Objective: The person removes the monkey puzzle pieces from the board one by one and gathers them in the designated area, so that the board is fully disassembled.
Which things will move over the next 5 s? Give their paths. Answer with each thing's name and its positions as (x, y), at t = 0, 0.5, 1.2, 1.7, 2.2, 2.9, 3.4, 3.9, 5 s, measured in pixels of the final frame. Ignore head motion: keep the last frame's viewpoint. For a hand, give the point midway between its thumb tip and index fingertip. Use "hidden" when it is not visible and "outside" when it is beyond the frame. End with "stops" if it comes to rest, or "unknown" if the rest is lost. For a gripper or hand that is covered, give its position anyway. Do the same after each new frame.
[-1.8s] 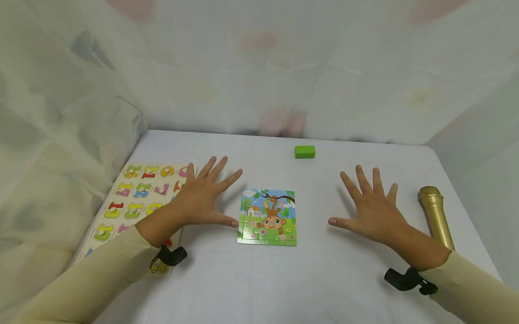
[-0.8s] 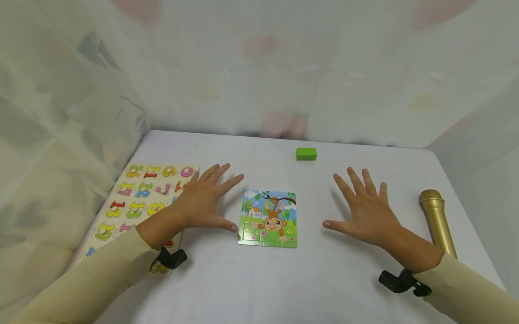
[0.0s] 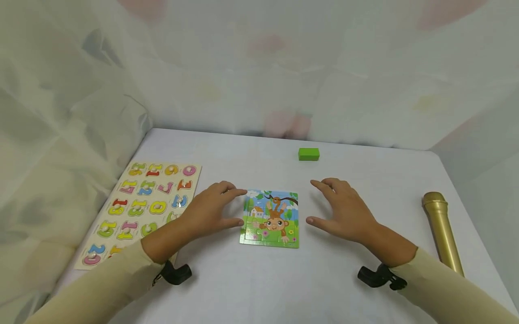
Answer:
jigsaw corner piece with cloud and leaves: (255, 199) (255, 199) (255, 199) (255, 199) (256, 198) (256, 198) (257, 198) (258, 198) (273, 192)
left hand: (239, 210) (245, 219) (252, 227) stops
right hand: (304, 201) (286, 202) (261, 203) (256, 198) (252, 198) (251, 201) (252, 200) (249, 198) (265, 188)

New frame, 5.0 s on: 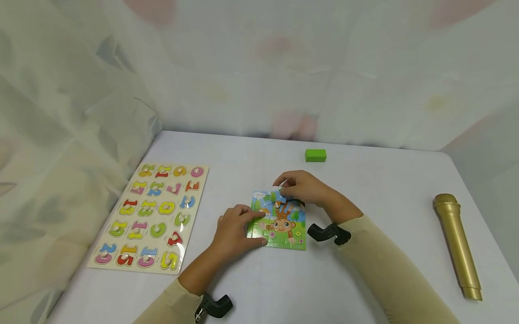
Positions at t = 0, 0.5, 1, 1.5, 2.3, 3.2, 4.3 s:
jigsaw corner piece with cloud and leaves: (279, 193) (296, 196) (312, 200) (315, 202) (315, 203) stops
left hand: (260, 228) (260, 228) (259, 229) (259, 229) (259, 229) (264, 225) (270, 223)
right hand: (271, 189) (290, 192) (307, 196) (309, 197) (309, 198) (305, 194) (272, 199)

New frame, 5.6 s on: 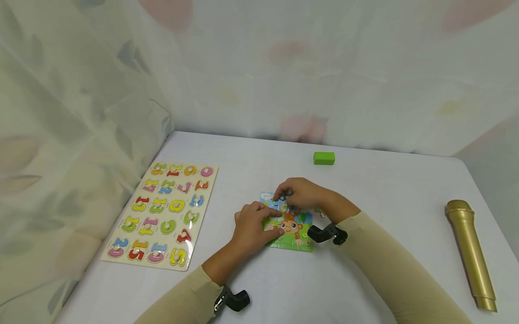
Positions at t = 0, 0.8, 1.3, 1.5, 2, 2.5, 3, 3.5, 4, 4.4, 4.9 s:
jigsaw edge piece with monkey tail: (285, 202) (286, 201) (285, 202) (286, 202) (288, 200) (306, 199) (327, 202) (341, 206) stops
right hand: (277, 202) (276, 202) (275, 200) (276, 199) (280, 196) (296, 194) (317, 198) (332, 201) (336, 203) stops

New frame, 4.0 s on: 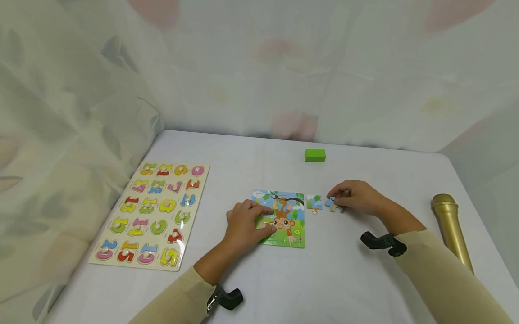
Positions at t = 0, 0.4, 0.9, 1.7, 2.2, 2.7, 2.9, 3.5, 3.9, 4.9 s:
left hand: (268, 221) (268, 221) (268, 221) (275, 223) (284, 222) stops
right hand: (327, 200) (327, 200) (328, 201) (326, 195) (302, 195) (288, 199) (285, 202) (283, 208) (283, 206) (284, 195)

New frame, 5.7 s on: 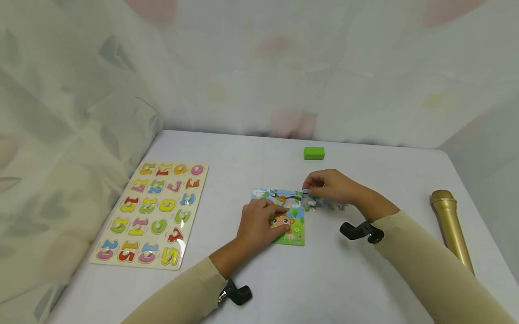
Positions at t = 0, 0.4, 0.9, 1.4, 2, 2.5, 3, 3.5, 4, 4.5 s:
jigsaw corner piece with branch and sky: (309, 199) (322, 200) (339, 203) (355, 204) stops
right hand: (302, 191) (316, 193) (332, 197) (348, 198) (355, 199) (352, 199) stops

